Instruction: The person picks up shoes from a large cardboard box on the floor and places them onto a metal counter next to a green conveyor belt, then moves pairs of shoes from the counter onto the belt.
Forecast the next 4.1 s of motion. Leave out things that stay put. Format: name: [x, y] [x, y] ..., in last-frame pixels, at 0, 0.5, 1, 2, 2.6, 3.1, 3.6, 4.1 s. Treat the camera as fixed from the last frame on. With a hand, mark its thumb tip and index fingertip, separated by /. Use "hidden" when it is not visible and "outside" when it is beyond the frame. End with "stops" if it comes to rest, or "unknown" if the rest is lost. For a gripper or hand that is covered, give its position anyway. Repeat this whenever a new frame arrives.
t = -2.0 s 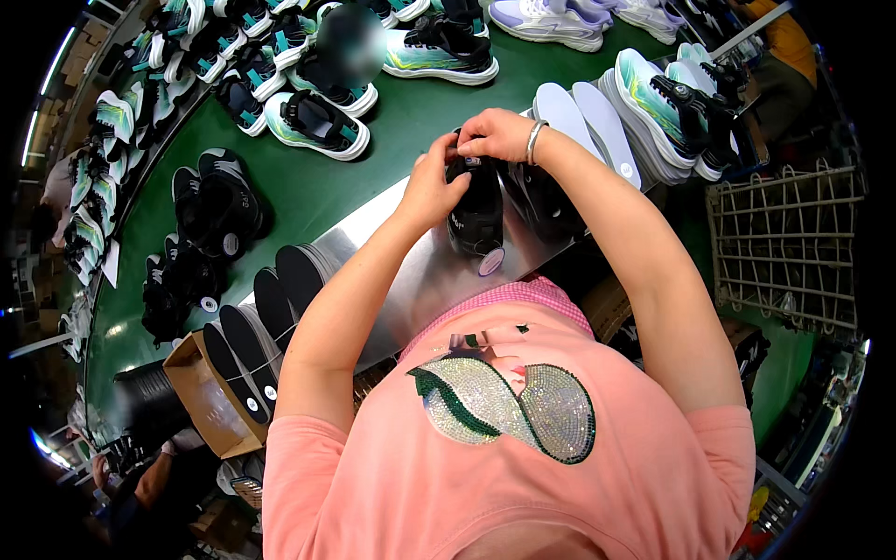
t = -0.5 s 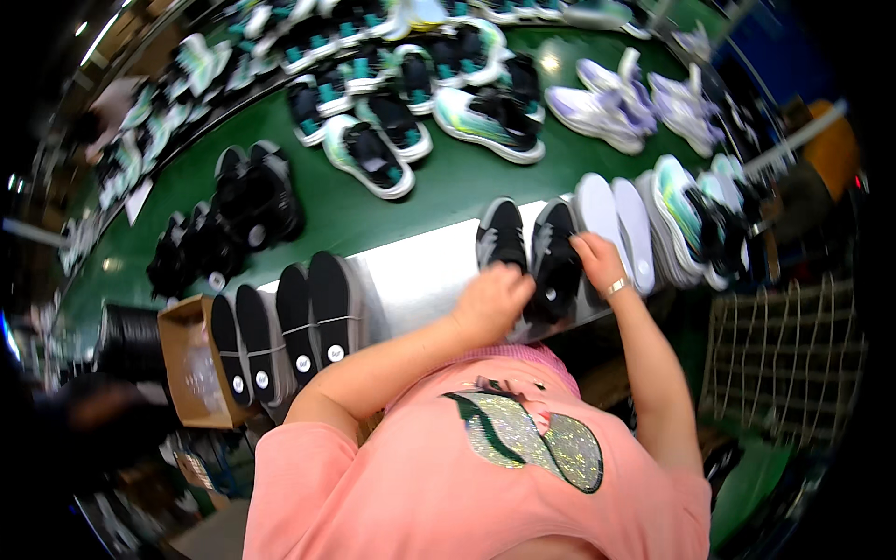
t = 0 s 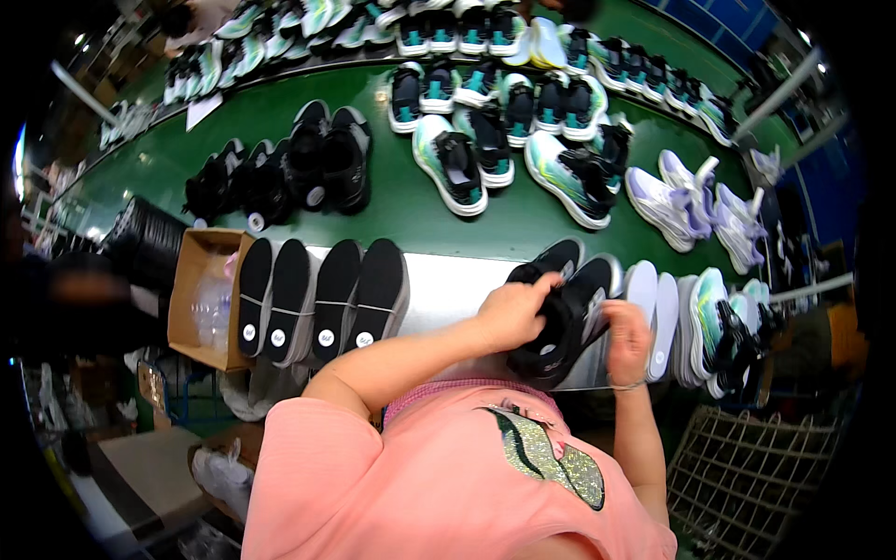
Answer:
pair of black and gray sneakers: [563, 311] [388, 160] [381, 172] [355, 175] stops
bunch of teal and black sneakers: [441, 88] [441, 88] [441, 88] [433, 95] [478, 41] [587, 108] [576, 105] [576, 105]
bunch of teal and black sneakers: [553, 105] [553, 105] [553, 105] [544, 104] [602, 76] [655, 147] [646, 136] [646, 136]
pair of mint and black sneakers: [465, 157] [465, 157] [465, 157] [465, 157] [465, 157] [465, 157] [465, 157] [439, 147]
left hand: [534, 317]/[553, 277] [372, 174]/[364, 153] [361, 176]/[366, 157] [455, 89]/[434, 99] [477, 34]/[469, 44] [599, 105]/[581, 110] [526, 71]/[518, 77] [489, 186]/[476, 148]
right hand: [614, 315]/[607, 314] [557, 283]/[556, 283] [564, 238]/[562, 227] [520, 121]/[541, 122] [611, 87]/[623, 98] [643, 148]/[655, 158] [658, 127]/[660, 127] [544, 130]/[541, 115]

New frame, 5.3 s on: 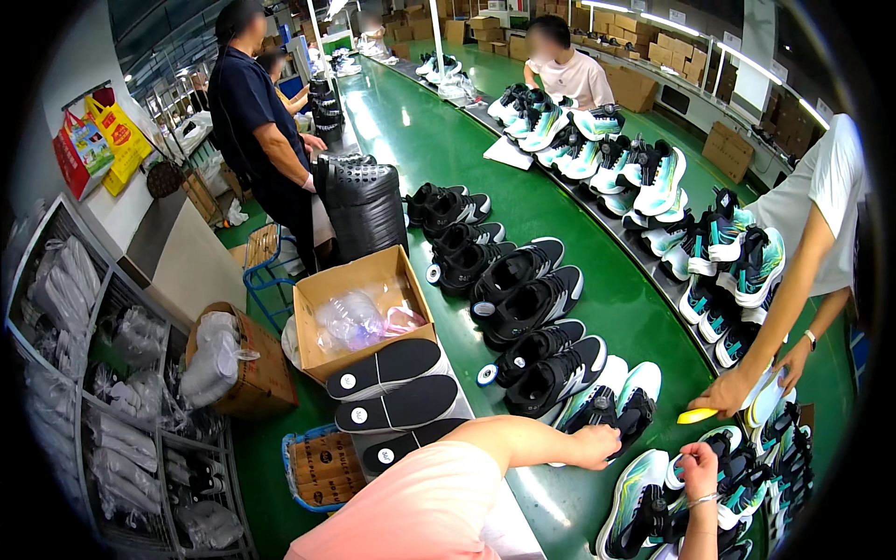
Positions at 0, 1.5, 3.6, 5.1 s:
bunch of teal and black sneakers: [739, 507] [739, 507] [715, 524] [717, 528]
mint sneakers with black straps: [637, 504] [634, 497] [618, 498] [618, 498]
right hand: [687, 460]/[685, 455] [619, 512]/[634, 497] [689, 542]/[705, 539] [677, 516]/[708, 505]

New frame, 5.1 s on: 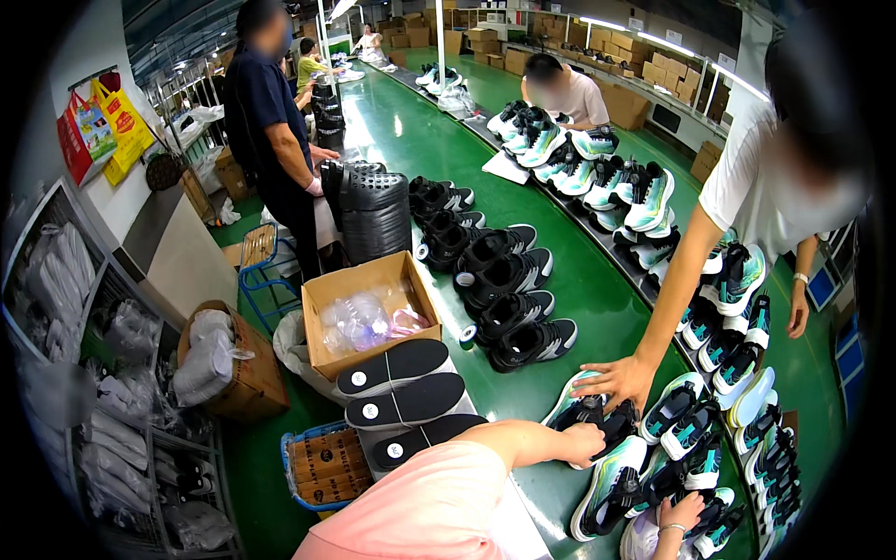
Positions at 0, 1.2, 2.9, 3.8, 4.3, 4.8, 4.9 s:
bunch of teal and black sneakers: [686, 427] [686, 427] [692, 406] outside hidden hidden hidden
pair of mint and black sneakers: [591, 417] [669, 282] hidden hidden hidden hidden hidden
mint sneakers with black straps: [610, 487] [610, 480] [594, 454] [586, 417] stops
left hand: [583, 464]/[588, 449] [627, 503]/[611, 464] [570, 460]/[591, 431] outside outside/[541, 557] outside/[531, 541] outside/[530, 539]
right hand: [667, 506]/[695, 495] [641, 548]/[658, 540] [668, 457]/[700, 442] outside outside outside outside

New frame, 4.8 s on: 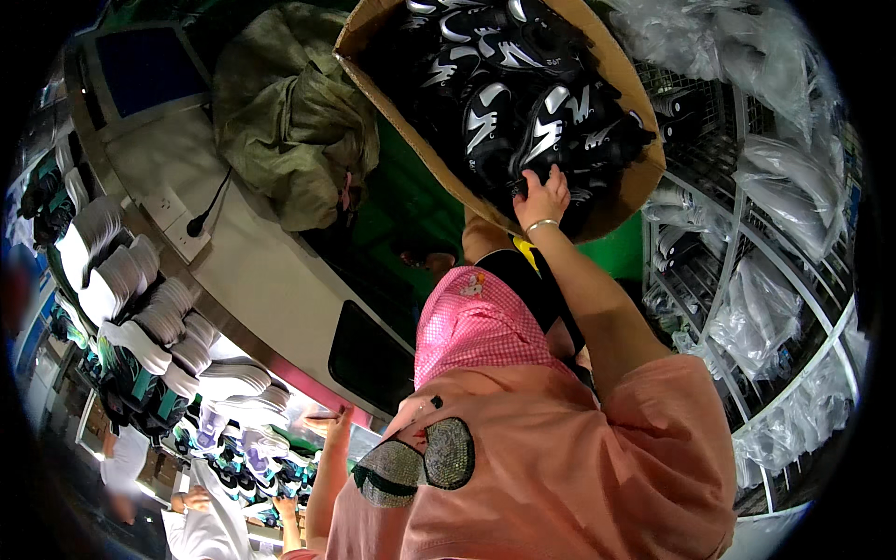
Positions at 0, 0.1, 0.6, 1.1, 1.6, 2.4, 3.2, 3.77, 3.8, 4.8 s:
pair of black and gray sneakers: [518, 133] [515, 134] [517, 133] [512, 135] [515, 195] [317, 446] [316, 454] [334, 459] [330, 457] [370, 526]
left hand: [346, 403]/[325, 406] [346, 406]/[328, 408] [350, 407]/[338, 408] [358, 408]/[342, 407] [362, 382]/[325, 394] [342, 445]/[330, 448] [299, 463]/[307, 453] [318, 463]/[317, 456] [325, 464]/[321, 460] [378, 517]/[375, 527]
right hand: [523, 195]/[525, 174] [519, 197]/[522, 176] [517, 189]/[516, 179] [480, 186]/[491, 172] [508, 208]/[518, 172] [348, 458]/[340, 445] [285, 459]/[282, 447] [317, 448]/[312, 436] [321, 447]/[314, 437] [331, 417]/[320, 416]

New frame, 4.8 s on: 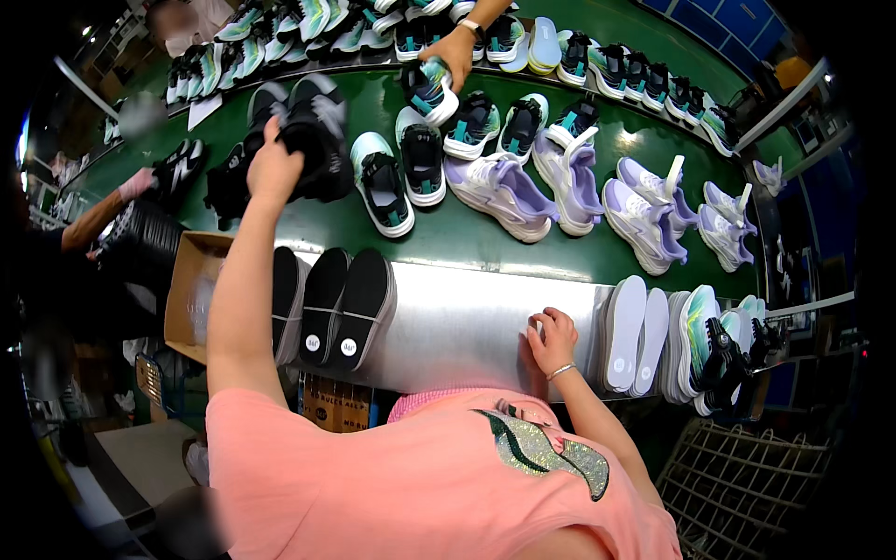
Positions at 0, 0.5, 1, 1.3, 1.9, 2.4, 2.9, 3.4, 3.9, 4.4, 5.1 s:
mint sneakers with black straps: [400, 171] [400, 171] [397, 159] [395, 120] [398, 87] [398, 87] [398, 87] [398, 87] [398, 87] hidden hidden
pair of black and gray sneakers: [305, 137] [291, 184] stops
pair of mint and black sneakers: [546, 126] [546, 126] [544, 126] [544, 127] [549, 131] [589, 138] [575, 132] [594, 129] [639, 89] [685, 117] [678, 161]
pair of mint and black sneakers: [472, 126] [472, 126] [472, 126] [472, 126] [470, 124] [436, 85] [486, 106] [528, 90] [508, 111] [528, 61] [633, 138]
left hand: [295, 154]/[276, 118] [343, 161]/[337, 160] [395, 188]/[401, 177] [381, 128]/[386, 120] [449, 121]/[441, 111] [454, 94]/[442, 85] [492, 137]/[495, 120] [544, 92]/[529, 73] [517, 144]/[506, 122] [531, 104]/[529, 84] [635, 172]/[634, 163]
right hand: [532, 331]/[538, 318] [572, 183]/[576, 160] [514, 149]/[530, 126] [522, 143]/[529, 135] [528, 160]/[536, 144] [582, 162]/[590, 158] [572, 157]/[577, 153] [596, 130]/[597, 135] [627, 109]/[633, 106] [667, 140]/[676, 132] [663, 188]/[673, 175]

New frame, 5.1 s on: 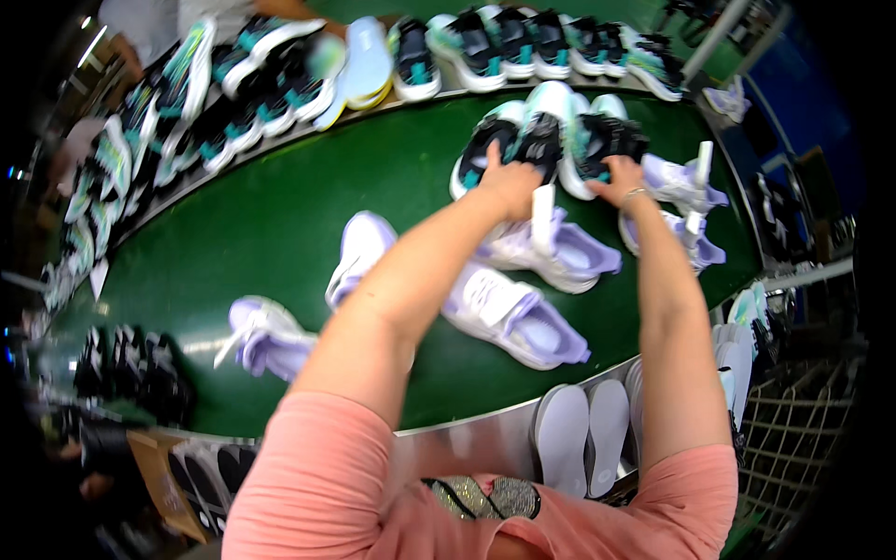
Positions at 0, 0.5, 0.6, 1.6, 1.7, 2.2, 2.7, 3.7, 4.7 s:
pair of mint and black sneakers: [602, 143] [594, 161] [594, 161] [594, 161] [594, 161] [594, 161] [594, 161] hidden hidden
pair of mint and black sneakers: [515, 144] [489, 158] [489, 158] [489, 158] [489, 158] [489, 158] [489, 158] hidden hidden
pair of white and lavender sneakers: [319, 305] [319, 305] [304, 348] [461, 300] [460, 295] [408, 313] [322, 469] [316, 504] [316, 504]
pair of white and lavender sneakers: [529, 283] [529, 283] [495, 305] [615, 273] [615, 274] [596, 265] [431, 450] [441, 483] [441, 506]
left hand: [529, 204]/[527, 185] [292, 362]/[264, 334] [310, 360]/[273, 329] [476, 326]/[456, 305] [478, 318]/[458, 299] [408, 329]/[385, 304] [341, 478]/[315, 460] [422, 440]/[426, 433] [381, 518]/[375, 502]
right hand: [589, 189]/[601, 161] [559, 311]/[556, 281] [546, 338]/[540, 285] [635, 281]/[637, 267] [631, 285]/[634, 267] [619, 269]/[631, 257] [455, 457]/[473, 442] [548, 474]/[565, 451] [546, 498]/[561, 484]

